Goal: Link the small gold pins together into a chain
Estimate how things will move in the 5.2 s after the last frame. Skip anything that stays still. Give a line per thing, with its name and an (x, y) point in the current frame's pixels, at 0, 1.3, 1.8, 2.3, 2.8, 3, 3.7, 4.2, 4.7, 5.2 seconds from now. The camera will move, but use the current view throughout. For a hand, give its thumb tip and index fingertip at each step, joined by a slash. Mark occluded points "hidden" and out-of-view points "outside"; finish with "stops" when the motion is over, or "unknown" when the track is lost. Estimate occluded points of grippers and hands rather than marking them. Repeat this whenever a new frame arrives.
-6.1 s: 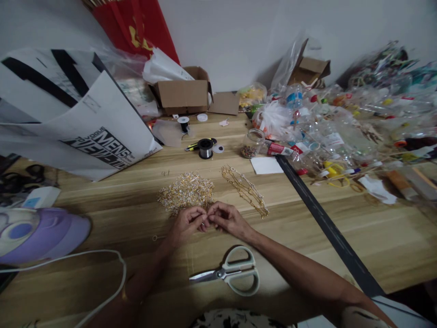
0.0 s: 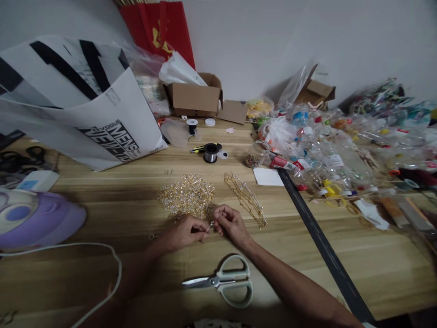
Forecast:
left hand: (207, 236)/(209, 242) (211, 231)/(209, 230) (211, 229)/(211, 229) (209, 225)/(207, 228) (210, 225)/(209, 227) (210, 224)/(208, 228) (210, 224)/(209, 226) (210, 224)/(208, 227) (210, 227)/(209, 225) (209, 224)/(210, 228)
right hand: (214, 214)/(215, 218) (211, 219)/(211, 217) (212, 219)/(209, 220) (215, 215)/(215, 210) (209, 219)/(210, 221) (210, 220)/(210, 223) (210, 220)/(209, 218) (210, 219)/(211, 222) stops

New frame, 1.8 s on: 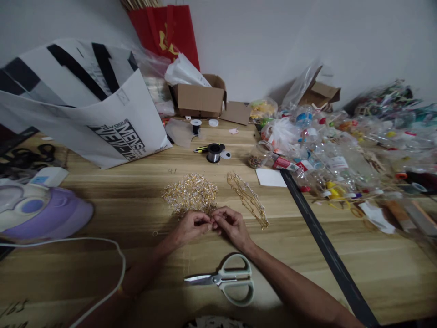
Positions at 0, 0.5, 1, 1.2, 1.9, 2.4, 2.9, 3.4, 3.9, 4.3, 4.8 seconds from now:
short gold beaded chain: (211, 226) (212, 224) (212, 224) (211, 224) (211, 224) (211, 224) (212, 223) (211, 226) (199, 218) (195, 221) (194, 225)
left hand: (213, 227)/(214, 228) (212, 223)/(210, 226) (213, 223)/(212, 225) (213, 223)/(211, 226) (213, 222)/(212, 224) (213, 222)/(211, 225) (213, 225)/(212, 223) (212, 222)/(213, 226) (205, 207)/(203, 212) (202, 205)/(199, 209) (203, 210)/(201, 216)
right hand: (215, 217)/(213, 218) (219, 213)/(218, 208) (213, 217)/(213, 220) (213, 218)/(214, 222) (213, 218)/(213, 216) (214, 217)/(214, 220) (217, 214)/(216, 219) (216, 214)/(216, 219) (213, 216)/(214, 221) (216, 217)/(214, 223) (212, 228)/(210, 231)

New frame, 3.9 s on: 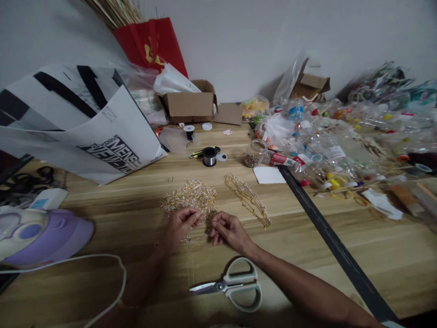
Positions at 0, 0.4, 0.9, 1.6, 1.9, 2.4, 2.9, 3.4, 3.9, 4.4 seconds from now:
short gold beaded chain: (198, 225) (194, 229) (192, 233) (207, 231) (208, 229) (205, 232) (201, 241) (202, 250) (206, 253) (195, 250)
left hand: (203, 213)/(201, 218) (199, 212)/(198, 216) (200, 217)/(199, 223) (212, 236)/(208, 230) (209, 233)/(205, 228) (204, 237)/(202, 232) (202, 245)/(201, 241) (211, 253)/(201, 263) (203, 255)/(207, 261) (186, 251)/(185, 259)
right hand: (211, 222)/(213, 227) (214, 223)/(214, 228) (211, 234)/(209, 238) (214, 220)/(215, 225) (214, 221)/(217, 225) (213, 224)/(217, 228) (209, 231)/(212, 236) (206, 249)/(205, 251) (208, 244)/(207, 247) (207, 245)/(208, 248)

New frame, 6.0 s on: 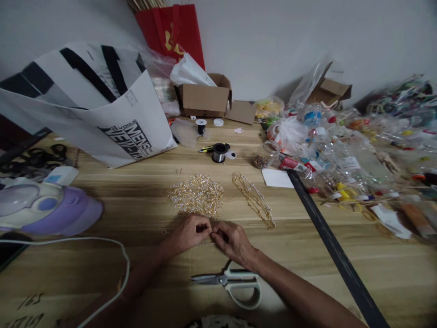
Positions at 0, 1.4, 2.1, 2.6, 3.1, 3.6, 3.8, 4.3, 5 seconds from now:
short gold beaded chain: (208, 241) (207, 242) (207, 241) (205, 240) (198, 243) stops
left hand: (207, 230)/(210, 237) (210, 226)/(210, 233) (211, 226)/(210, 232) (209, 224)/(209, 229) (199, 211)/(201, 214) (197, 207)/(200, 203) (198, 207)/(201, 207) (192, 203)/(196, 201) (196, 205)/(199, 206)

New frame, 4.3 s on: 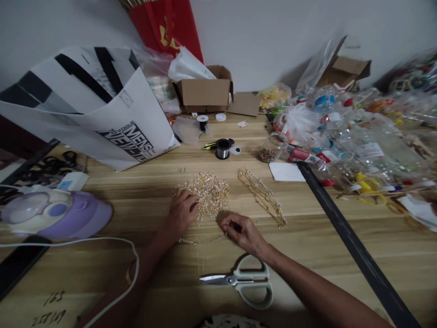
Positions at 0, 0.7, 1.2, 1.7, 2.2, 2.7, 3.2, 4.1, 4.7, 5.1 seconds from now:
left hand: (197, 202)/(200, 200) (201, 204)/(204, 206) (201, 204)/(201, 208) (199, 201)/(202, 203) (196, 196)/(198, 199) (161, 189)/(162, 189) (198, 202)/(199, 204) (198, 201)/(200, 203) (198, 202)/(200, 201) (202, 204)/(204, 205)

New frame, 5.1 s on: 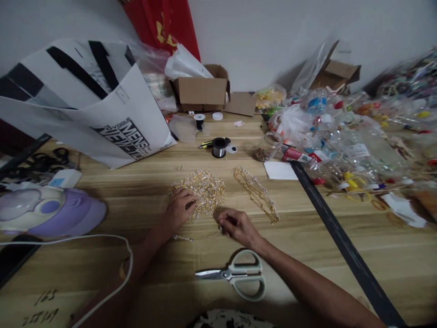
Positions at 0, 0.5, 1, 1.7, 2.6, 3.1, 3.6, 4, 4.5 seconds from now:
left hand: (198, 201)/(200, 203) (199, 198)/(199, 203) (196, 197)/(197, 198) (199, 198)/(199, 195) (195, 198)/(200, 194) (198, 197)/(201, 197) (200, 199)/(202, 202) stops

